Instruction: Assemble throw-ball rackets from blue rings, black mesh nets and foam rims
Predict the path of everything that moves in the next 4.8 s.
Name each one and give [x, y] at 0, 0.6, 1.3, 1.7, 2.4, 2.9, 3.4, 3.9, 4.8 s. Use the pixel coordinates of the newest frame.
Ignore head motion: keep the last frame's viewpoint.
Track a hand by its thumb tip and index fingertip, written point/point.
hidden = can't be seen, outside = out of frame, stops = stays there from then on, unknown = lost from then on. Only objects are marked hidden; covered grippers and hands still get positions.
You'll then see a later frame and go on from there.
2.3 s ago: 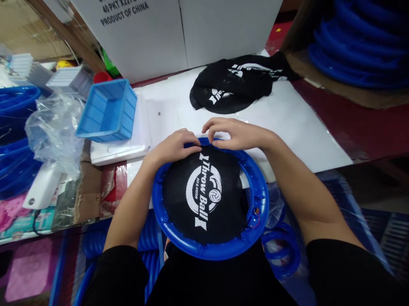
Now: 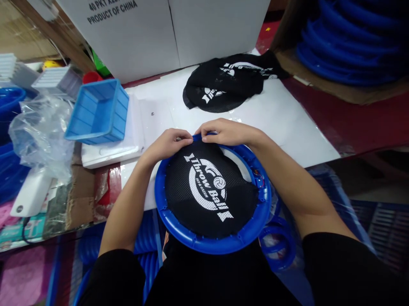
blue plastic ring with pegs: [213, 194] [213, 192] [208, 180] [204, 169] [205, 182] stops
black Throw Ball mesh net: [209, 190] [209, 189] [205, 177] [202, 167] [203, 181] stops
left hand: [193, 141]/[194, 145] [192, 141]/[193, 144] [187, 138]/[185, 141] [180, 136]/[185, 131] [188, 153]/[184, 149] [186, 143]/[184, 143] [187, 138]/[190, 139] [187, 137]/[188, 136] [190, 142]/[189, 136]
right hand: [204, 140]/[203, 143] [203, 138]/[200, 142] [205, 137]/[210, 140] [205, 146]/[209, 140] [198, 150]/[197, 147] [197, 146]/[192, 143] [196, 144]/[190, 140] [195, 139]/[199, 139] [196, 130]/[199, 132]

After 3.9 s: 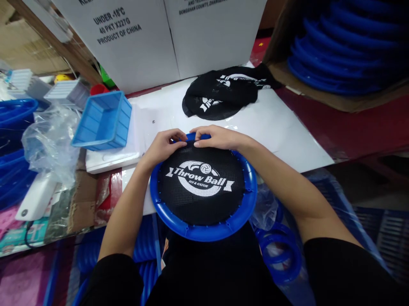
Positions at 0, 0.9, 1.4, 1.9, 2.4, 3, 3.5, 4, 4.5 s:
right hand: [194, 145]/[197, 145] [195, 137]/[198, 139] [195, 137]/[197, 139] [196, 136]/[197, 139] [195, 136]/[196, 138] [195, 135]/[195, 137] [194, 136]/[195, 138] [195, 136]/[196, 138] [203, 137]/[203, 139]

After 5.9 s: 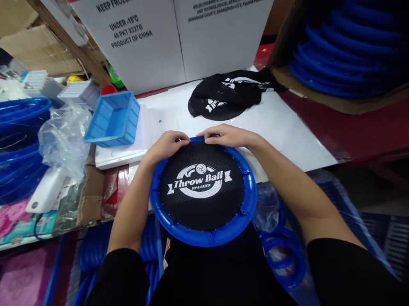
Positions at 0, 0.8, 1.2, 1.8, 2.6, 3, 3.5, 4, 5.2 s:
blue plastic ring with pegs: [203, 191] [202, 189] [203, 188] [205, 189] [206, 187] [206, 186] [205, 187] [204, 186] [203, 178]
black Throw Ball mesh net: [201, 186] [200, 184] [200, 183] [202, 183] [202, 182] [203, 181] [202, 181] [201, 182] [199, 174]
left hand: [187, 142]/[190, 145] [184, 144]/[191, 144] [184, 143]/[190, 146] [197, 142]/[198, 143] [196, 139]/[198, 139] [195, 139]/[196, 139] [195, 143]/[196, 143] [191, 143]/[193, 145] [191, 137]/[192, 137]
right hand: [205, 143]/[212, 144] [206, 140]/[207, 143] [204, 139]/[208, 142] [205, 140]/[208, 142] [205, 139]/[206, 140] [199, 139]/[200, 142] [201, 139]/[197, 141] [206, 143]/[202, 143] [205, 139]/[200, 139]

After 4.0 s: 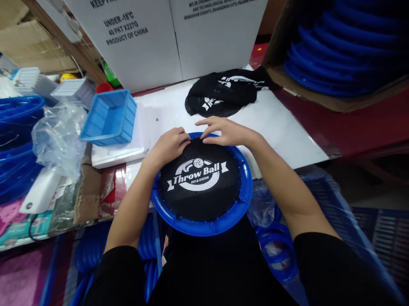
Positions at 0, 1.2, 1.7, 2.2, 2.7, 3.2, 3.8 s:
blue plastic ring with pegs: [201, 184] [200, 176] [196, 173] [183, 175] [200, 157] [188, 166] [195, 175]
black Throw Ball mesh net: [199, 179] [197, 172] [194, 171] [186, 170] [199, 154] [189, 163] [194, 168]
left hand: [188, 142]/[191, 143] [188, 136]/[190, 136] [202, 158]/[205, 145] [200, 154]/[208, 142] unknown
right hand: [203, 141]/[200, 142] [202, 137]/[197, 137] [204, 134]/[200, 136] [200, 130]/[199, 134] [204, 153]/[209, 154] [200, 128]/[203, 133] [199, 132]/[198, 134]

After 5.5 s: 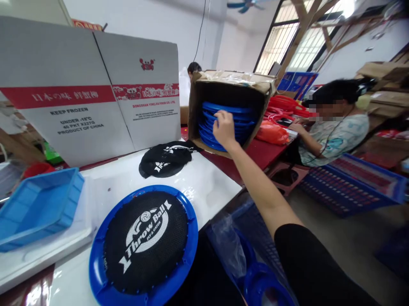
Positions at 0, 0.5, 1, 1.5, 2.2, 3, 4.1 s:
blue plastic ring with pegs: hidden hidden [153, 264] [161, 275] outside outside [166, 274]
black Throw Ball mesh net: hidden hidden [152, 255] [157, 263] [130, 299] [142, 298] [164, 268]
smooth blue rim ring: [229, 110] [222, 115] [225, 111] [150, 238] [128, 300] [147, 303] [165, 273]
right hand: [216, 122]/[211, 116] [219, 121]/[219, 115] [224, 118]/[222, 110] [204, 272]/[176, 259] outside outside outside

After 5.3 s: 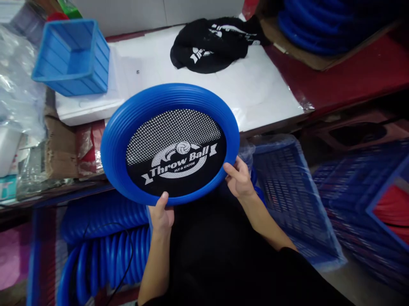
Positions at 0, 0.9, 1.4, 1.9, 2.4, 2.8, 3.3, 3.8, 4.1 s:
blue plastic ring with pegs: [171, 146] [180, 153] [190, 189] [177, 197] [170, 194] [162, 196] [170, 193] [173, 195] [168, 198]
black Throw Ball mesh net: [175, 151] [181, 155] [186, 179] [171, 188] [166, 180] [160, 184] [167, 184] [171, 183] [166, 184]
smooth blue rim ring: [171, 144] [180, 152] [189, 184] [175, 193] [169, 188] [161, 191] [169, 188] [172, 190] [167, 193]
left hand: [167, 190]/[155, 177] [156, 180]/[151, 182] [163, 211]/[153, 192] [164, 221]/[153, 204] [166, 218]/[162, 190] [122, 228]/[118, 202] [167, 221]/[162, 191] [167, 215]/[164, 191] [132, 231]/[129, 205]
right hand: [222, 163]/[222, 159] [226, 153]/[222, 152] [232, 190]/[224, 160] [198, 206]/[188, 194] [174, 215]/[167, 198] [204, 183]/[192, 173] [197, 197]/[179, 182] [190, 202]/[179, 187] [199, 198]/[181, 173]

